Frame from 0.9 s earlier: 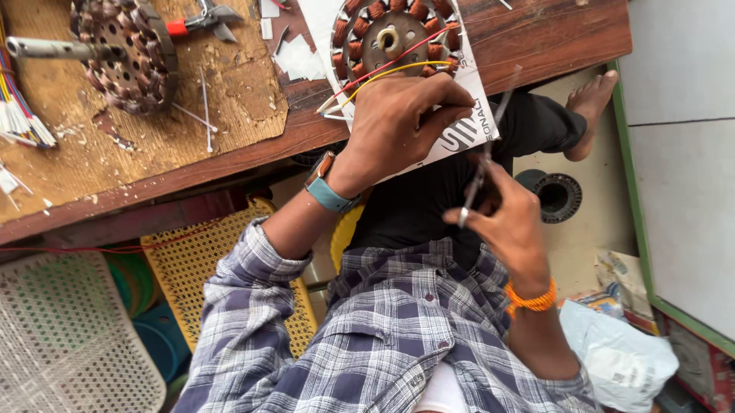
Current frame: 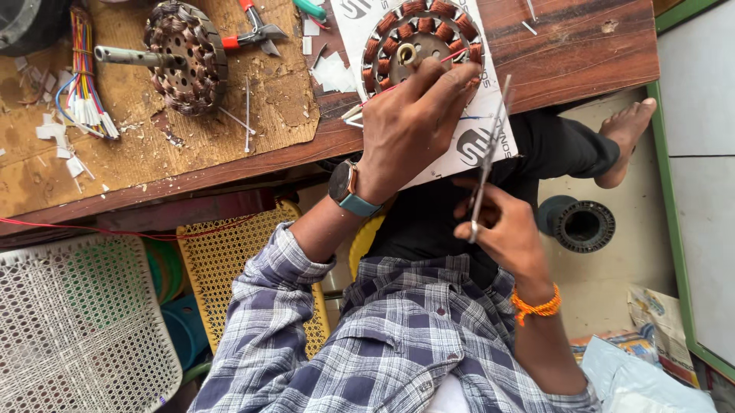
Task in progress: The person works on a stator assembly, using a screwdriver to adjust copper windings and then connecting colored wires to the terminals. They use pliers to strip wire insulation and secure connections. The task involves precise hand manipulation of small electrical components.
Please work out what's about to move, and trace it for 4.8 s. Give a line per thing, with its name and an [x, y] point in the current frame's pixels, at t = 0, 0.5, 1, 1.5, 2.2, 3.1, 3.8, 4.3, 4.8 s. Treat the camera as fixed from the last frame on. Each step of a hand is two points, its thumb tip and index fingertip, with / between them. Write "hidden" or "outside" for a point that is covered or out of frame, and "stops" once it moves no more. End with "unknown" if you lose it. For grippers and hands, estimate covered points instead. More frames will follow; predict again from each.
metal scissors: [487, 163] [483, 147] [496, 170] [477, 177] [475, 148] [567, 115] [495, 148] [466, 136] [476, 118]
left hand: [472, 90]/[475, 69] [474, 102]/[479, 90] [479, 94]/[481, 79] [478, 88]/[479, 73] [469, 97]/[477, 79] [452, 74]/[434, 22] [438, 63]/[436, 39] [448, 78]/[448, 65] [448, 79]/[447, 64]
right hand: [453, 234]/[464, 183] [455, 205]/[489, 192] [460, 242]/[475, 199] [448, 251]/[453, 212] [441, 200]/[469, 180] [491, 199]/[509, 151] [457, 242]/[468, 195] [439, 198]/[471, 174] [459, 186]/[489, 158]

